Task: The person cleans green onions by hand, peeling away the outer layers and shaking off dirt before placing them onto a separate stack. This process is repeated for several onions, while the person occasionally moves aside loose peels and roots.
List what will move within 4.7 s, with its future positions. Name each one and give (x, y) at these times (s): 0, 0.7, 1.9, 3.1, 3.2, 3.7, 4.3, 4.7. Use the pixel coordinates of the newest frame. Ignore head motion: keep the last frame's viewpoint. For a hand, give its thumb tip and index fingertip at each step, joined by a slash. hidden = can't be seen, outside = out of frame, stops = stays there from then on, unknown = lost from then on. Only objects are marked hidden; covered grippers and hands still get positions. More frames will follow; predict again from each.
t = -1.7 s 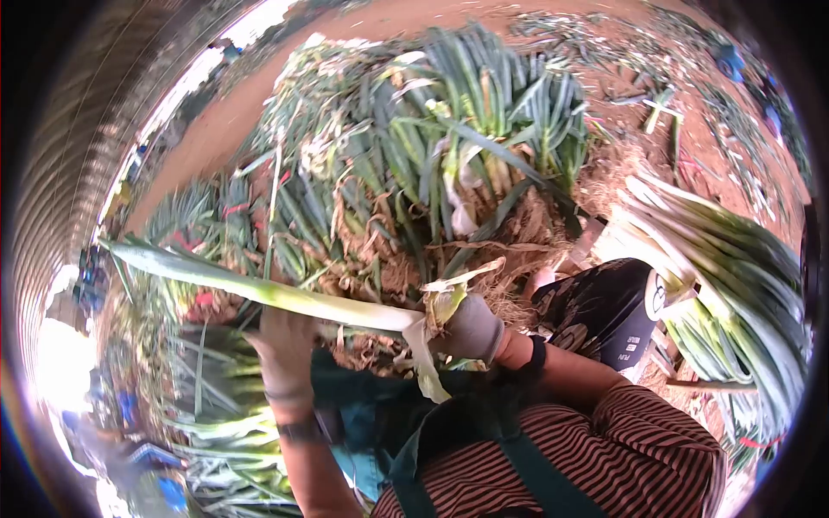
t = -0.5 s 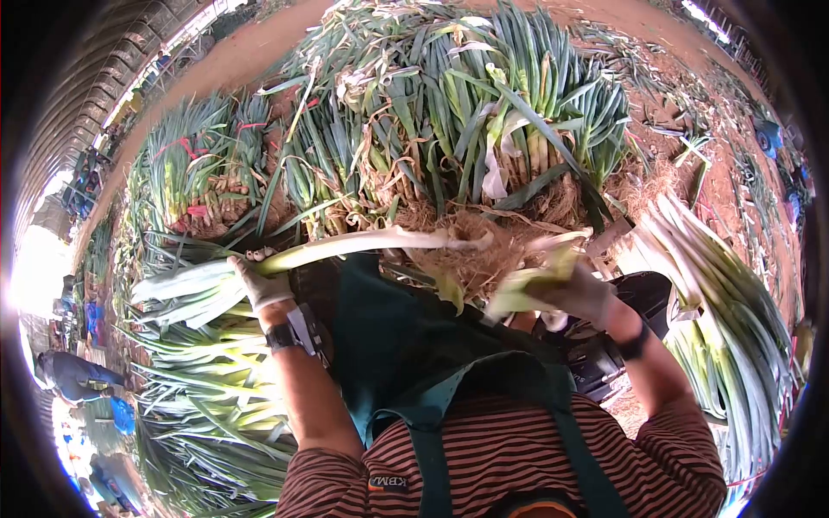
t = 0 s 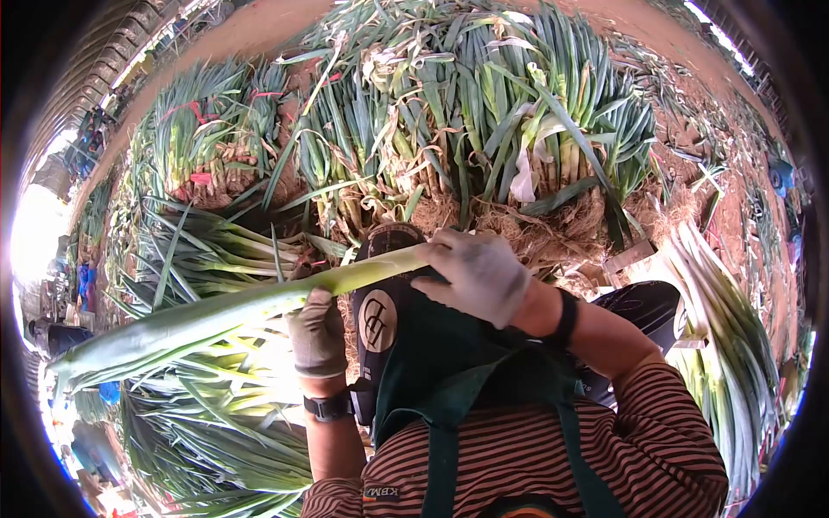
green onion: (311, 287) (314, 312) (295, 334) (327, 260) (328, 261) (348, 255) (340, 244) (335, 259)
left hand: (318, 286)/(312, 264) (322, 309)/(312, 294) (272, 367)/(225, 310) (290, 213)/(296, 221) (292, 214)/(297, 225) (302, 205)/(304, 216) (288, 213)/(300, 214) (290, 219)/(296, 228)
right hand: (425, 285)/(428, 256) (455, 229)/(452, 227) (531, 215)/(527, 216) (627, 305)/(611, 320) (637, 321)/(634, 320) (475, 336)/(481, 319) (495, 303)/(510, 263) (472, 302)/(474, 287)

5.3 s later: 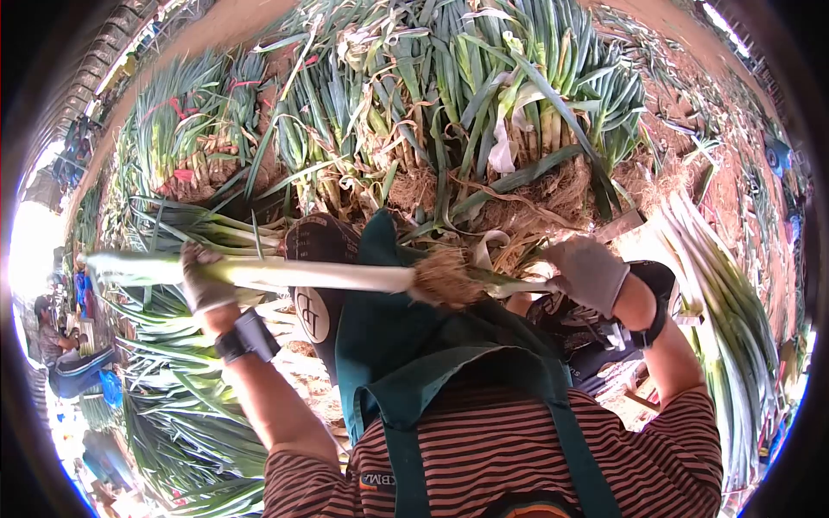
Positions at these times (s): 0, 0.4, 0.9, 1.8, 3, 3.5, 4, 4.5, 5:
green onion: (246, 272) (205, 473) hidden hidden hidden hidden hidden hidden hidden
green onion: hidden hidden (352, 134) (329, 123) (320, 135) (379, 115) (442, 92) (282, 106) (332, 97)
left hand: (189, 243)/(193, 254) (177, 458)/(187, 460) (183, 449)/(185, 447) (262, 190)/(265, 186) (293, 148)/(312, 138) (367, 160)/(361, 158) (407, 292)/(405, 279) (330, 179)/(333, 162) (388, 153)/(385, 145)
right hand: (550, 279)/(549, 263) (462, 211)/(454, 194) (378, 193)/(382, 188) (355, 185)/(361, 191) (428, 270)/(425, 258) (460, 217)/(435, 234) (488, 189)/(463, 190) (447, 251)/(447, 211) (459, 242)/(474, 213)

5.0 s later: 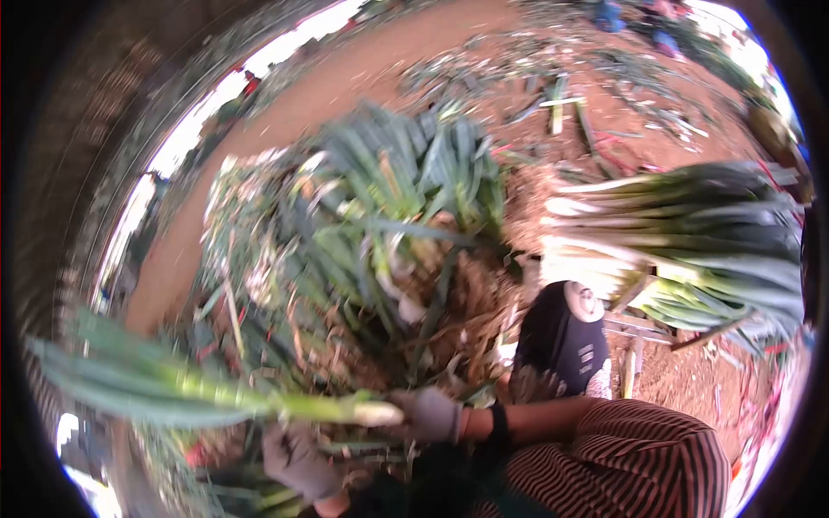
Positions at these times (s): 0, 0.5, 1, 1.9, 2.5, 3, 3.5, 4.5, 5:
green onion: (253, 403) (242, 382) (250, 414) (278, 389) (233, 436) (265, 439) (241, 439) (247, 451) (247, 439)
left hand: (296, 426)/(292, 422) (266, 428)/(276, 419) (250, 423)/(254, 411) (368, 461)/(353, 470) (278, 444)/(248, 427) (354, 446)/(352, 438) (271, 457)/(290, 449) (260, 469)/(260, 457) (283, 461)/(278, 464)
right hand: (384, 433)/(384, 405) (394, 406)/(378, 398) (396, 437)/(384, 431) (389, 424)/(391, 410) (411, 479)/(380, 471) (419, 484)/(392, 476) (406, 474)/(386, 471) (403, 462)/(388, 454) (403, 474)/(387, 467)

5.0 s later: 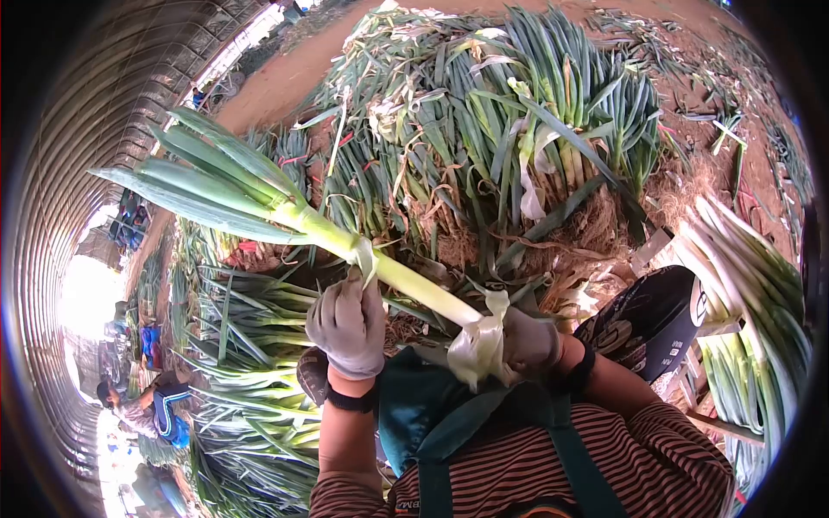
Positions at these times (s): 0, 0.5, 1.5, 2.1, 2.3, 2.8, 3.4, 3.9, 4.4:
green onion: (330, 236) (386, 150) (297, 235) (288, 253) (288, 252) (290, 266) (289, 293) (325, 299) (315, 300)
left hand: (360, 277)/(354, 278) (475, 391)/(480, 380) (291, 244)/(325, 207) (270, 251)/(286, 231) (278, 247)/(286, 230) (272, 255)/(280, 249) (262, 275)/(284, 271) (295, 266)/(310, 267) (270, 287)/(282, 291)
right hand: (474, 355)/(459, 339) (480, 321)/(469, 299) (351, 252)/(355, 228) (393, 276)/(393, 250) (372, 273)/(373, 256) (446, 271)/(460, 262) (395, 334)/(397, 296) (451, 364)/(469, 349) (570, 344)/(572, 318)

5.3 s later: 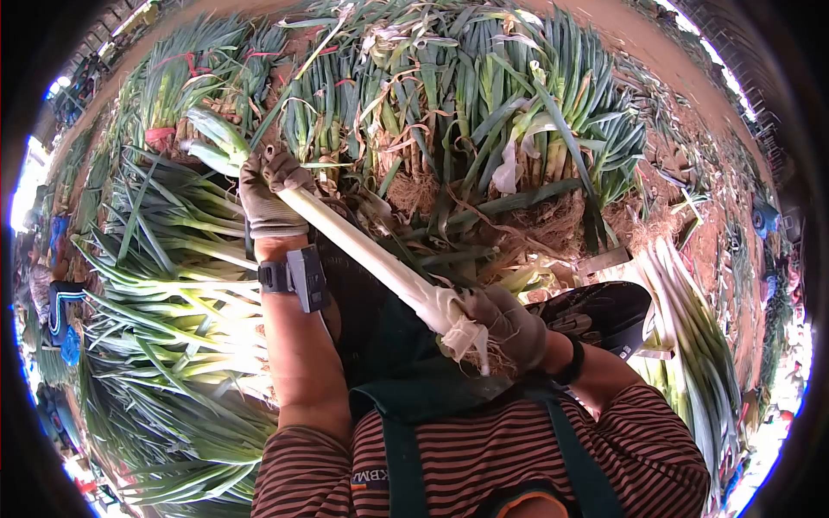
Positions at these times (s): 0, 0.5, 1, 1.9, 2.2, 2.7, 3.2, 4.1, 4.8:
green onion: (291, 197) (258, 196) (153, 258) (195, 307) (198, 307) (198, 309) hidden hidden hidden
green onion: hidden hidden hidden (328, 134) (356, 123) (385, 87) (371, 25) (194, 186) (357, 105)
green onion: hidden hidden hidden (313, 138) (326, 137) (333, 119) (333, 119) (333, 119) hidden
left hand: (252, 152)/(266, 155) (204, 174)/(215, 182) (115, 239)/(128, 239) (187, 287)/(180, 311) (187, 286)/(183, 309) (189, 290)/(181, 316) (240, 120)/(250, 118) (225, 134)/(242, 174) (378, 105)/(383, 98)
right hand: (478, 292)/(449, 334) (549, 326)/(549, 293) (461, 240)/(473, 227) (317, 182)/(324, 184) (355, 158)/(367, 164) (383, 155)/(387, 154) (392, 149)/(413, 134) (414, 190)/(400, 187) (478, 222)/(448, 255)

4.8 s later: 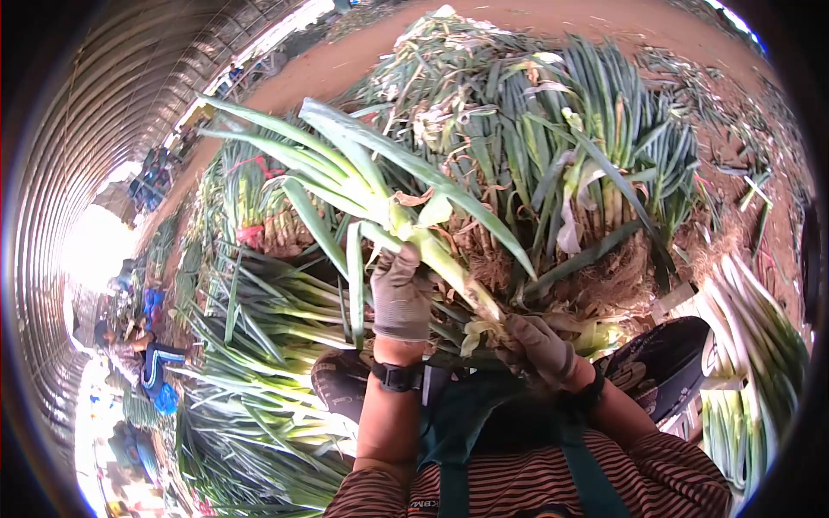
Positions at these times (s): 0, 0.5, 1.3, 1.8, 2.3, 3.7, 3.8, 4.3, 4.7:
green onion: (404, 225) (439, 211) (405, 227) (413, 249) (373, 229) (396, 252) (394, 248) (386, 254) (324, 331)
left hand: (410, 241)/(415, 228) (448, 235)/(440, 227) (416, 244)/(424, 245) (423, 266)/(416, 279) (508, 340)/(501, 346) (444, 292)/(451, 290) (475, 321)/(480, 319) (384, 263)/(410, 243) (320, 320)/(338, 304)
right hand: (511, 316)/(494, 343) (527, 306)/(530, 299) (531, 306)/(534, 285) (508, 329)/(507, 309) (518, 318)/(520, 294) (516, 322)/(506, 316) (518, 321)/(507, 317) (513, 335)/(518, 309) (595, 245)/(604, 226)

